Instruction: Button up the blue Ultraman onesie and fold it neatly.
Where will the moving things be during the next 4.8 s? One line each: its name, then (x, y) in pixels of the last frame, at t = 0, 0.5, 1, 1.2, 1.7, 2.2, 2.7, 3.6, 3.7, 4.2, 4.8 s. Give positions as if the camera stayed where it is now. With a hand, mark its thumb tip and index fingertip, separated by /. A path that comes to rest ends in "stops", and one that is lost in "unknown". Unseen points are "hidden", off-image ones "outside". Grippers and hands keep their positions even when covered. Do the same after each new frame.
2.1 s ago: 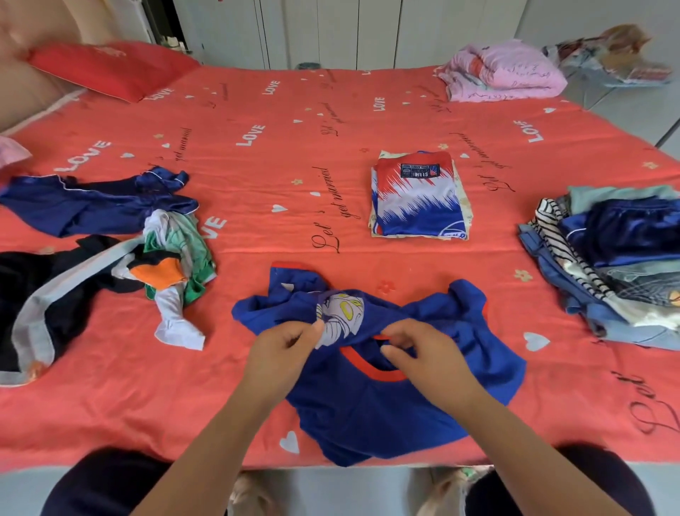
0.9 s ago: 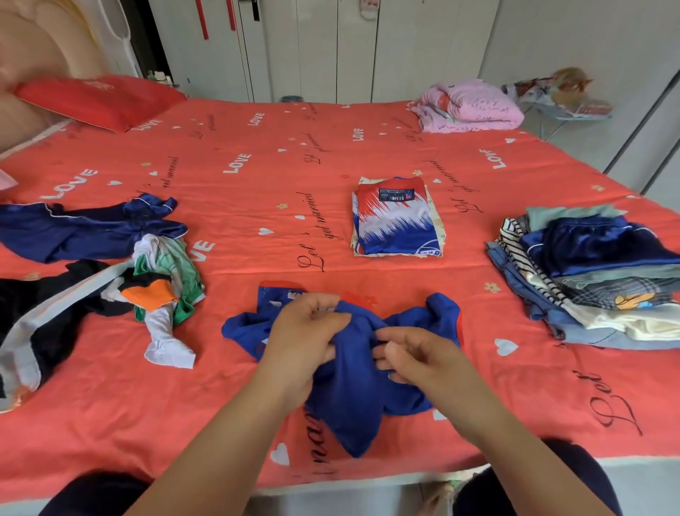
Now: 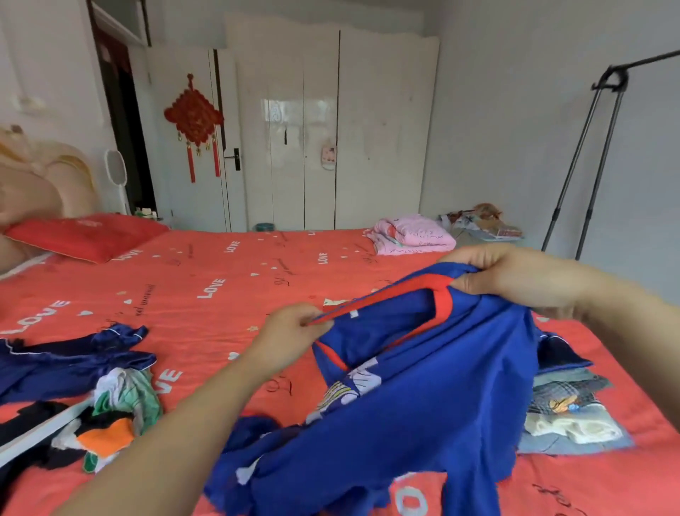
blue Ultraman onesie: (409, 410) (368, 336) (365, 356) (339, 315) hidden hidden (307, 253) (320, 420) (321, 432) (325, 449) (327, 470)
left hand: (332, 322)/(324, 332) (282, 243)/(273, 233) (187, 206)/(191, 216) (144, 60)/(159, 76) unknown
right hand: (440, 287)/(423, 290) (469, 183)/(456, 188) (463, 210)/(471, 224) (498, 116)/(506, 143) outside outside (417, 144)/(421, 164) (359, 339)/(358, 328) (361, 360)/(359, 348) (413, 496)/(403, 468) (453, 515)/outside

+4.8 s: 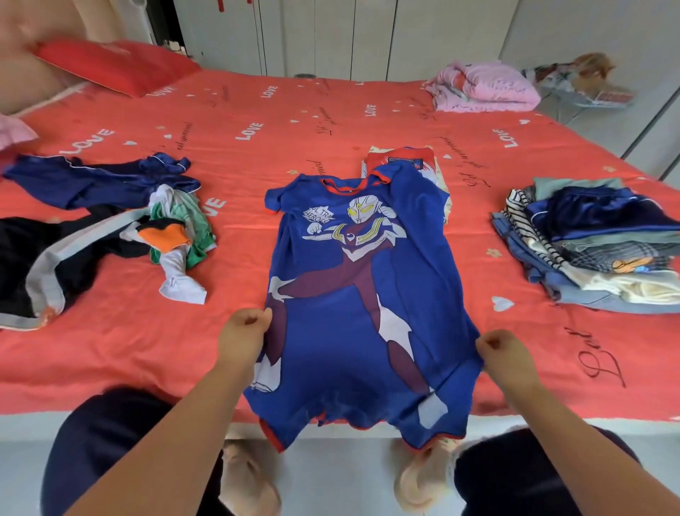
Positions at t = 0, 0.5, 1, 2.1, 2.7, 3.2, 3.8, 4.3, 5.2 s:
blue Ultraman onesie: (363, 293) (366, 287) (368, 264) (361, 266) (359, 273) stops
left hand: (267, 311)/(266, 329) (293, 346)/(272, 353) (284, 242)/(267, 241) (242, 262)/(243, 265) (249, 318)/(250, 329) (257, 340)/(260, 331) (262, 365)/(263, 362) (288, 391)/(286, 383) (298, 394)/(304, 398)
right hand: (481, 341)/(477, 348) (461, 369)/(468, 352) (455, 256)/(468, 240) (334, 338)/(315, 344) (358, 393)/(352, 391) (327, 371)/(346, 382) (339, 439)/(317, 400) (319, 405)/(323, 398) (301, 397)/(298, 400)

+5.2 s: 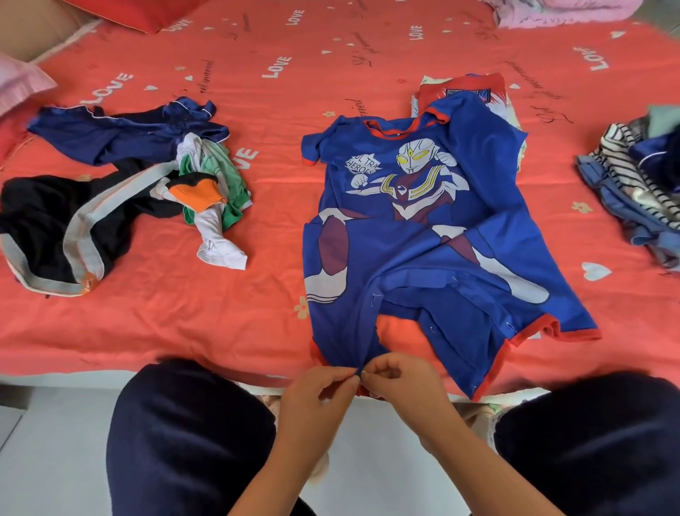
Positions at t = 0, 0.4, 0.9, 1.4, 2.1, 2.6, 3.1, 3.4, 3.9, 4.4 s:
left hand: (358, 373)/(367, 379) (347, 373)/(352, 365) (347, 379)/(356, 368) (348, 378)/(356, 368) (355, 376)/(358, 372) (350, 371)/(352, 372) (293, 337)/(290, 327) (356, 317)/(353, 288) (339, 296)/(348, 299) (343, 316)/(352, 324)
right hand: (360, 375)/(358, 379) (360, 369)/(356, 373) (357, 372)/(356, 375) (354, 374)/(356, 375) (355, 369)/(356, 380) (357, 372)/(362, 375) (360, 343)/(362, 326) (368, 322)/(358, 318) (370, 312)/(369, 314) (362, 317)/(360, 317)

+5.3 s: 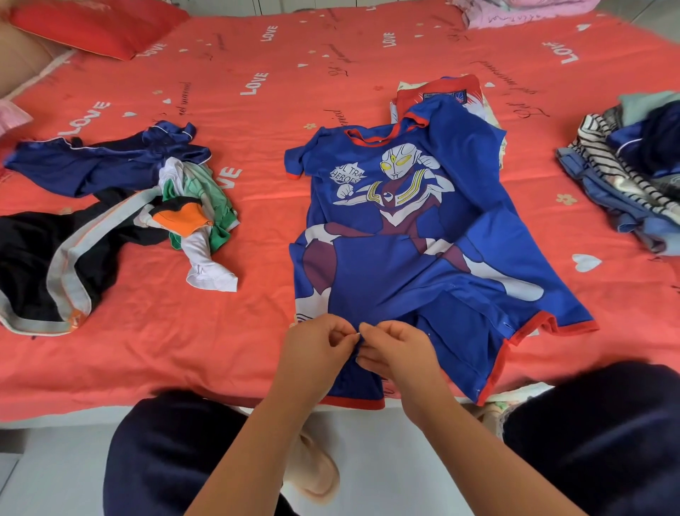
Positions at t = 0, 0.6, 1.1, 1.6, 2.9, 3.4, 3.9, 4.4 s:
blue Ultraman onesie: (409, 247) (409, 245) (411, 247) (418, 245) (418, 249) (420, 250) (421, 250) (430, 252)
left hand: (354, 331)/(357, 336) (340, 318)/(340, 319) (320, 295)/(316, 297) (452, 352)/(438, 349) (485, 387)/(475, 370) (492, 383)/(502, 375) (520, 380)/(536, 400) (519, 371)/(517, 382)
right hand: (360, 329)/(361, 342) (361, 343)/(367, 329) (513, 319)/(511, 296) (538, 319)/(529, 306) (509, 350)/(499, 339) (518, 367)/(516, 367) (527, 363)/(532, 364) (532, 371)/(527, 347)

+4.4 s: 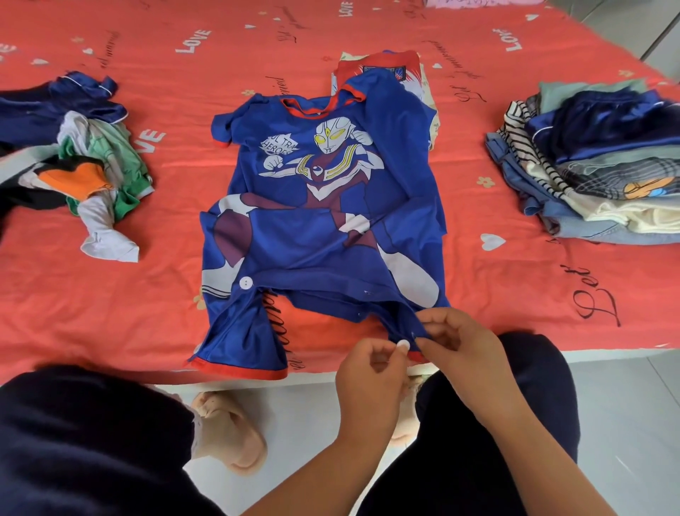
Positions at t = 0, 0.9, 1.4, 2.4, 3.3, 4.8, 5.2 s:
left hand: (406, 341)/(402, 350) (393, 343)/(408, 353) (398, 345)/(404, 347) (359, 325)/(362, 316) (367, 304)/(370, 315) (227, 270)/(227, 259) (234, 262)/(236, 257)
right hand: (417, 341)/(411, 317) (405, 351)/(408, 324) (408, 347)/(405, 327) (368, 291)/(365, 283) (387, 294)/(388, 305) (432, 292)/(443, 271) (420, 284)/(411, 280)

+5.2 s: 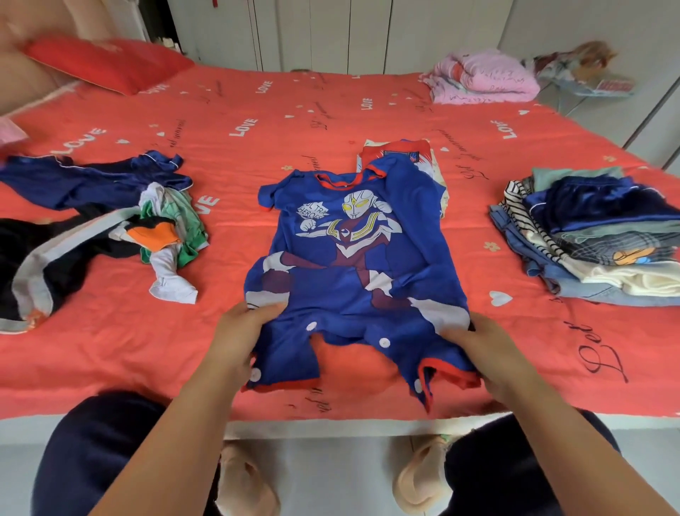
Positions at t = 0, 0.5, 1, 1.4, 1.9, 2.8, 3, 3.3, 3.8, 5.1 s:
blue Ultraman onesie: (356, 271) (358, 301) (357, 294) (357, 291) (368, 294) (368, 317) (365, 318) (361, 318) (363, 317) (365, 265)
left hand: (285, 303)/(285, 300) (250, 397)/(229, 366) (256, 326)/(241, 334) (265, 318)/(256, 329) (260, 312)/(253, 328) (224, 341)/(220, 359) (235, 354)/(217, 351) (262, 327)/(263, 341) (257, 309)/(245, 303) (301, 201)/(302, 186)
right hand: (440, 330)/(431, 326) (482, 429)/(489, 413) (453, 353)/(473, 330) (462, 343)/(467, 347) (540, 383)/(539, 386) (517, 382)/(516, 388) (495, 391)/(508, 386) (463, 346)/(475, 343) (453, 320)/(465, 309) (414, 205)/(400, 192)

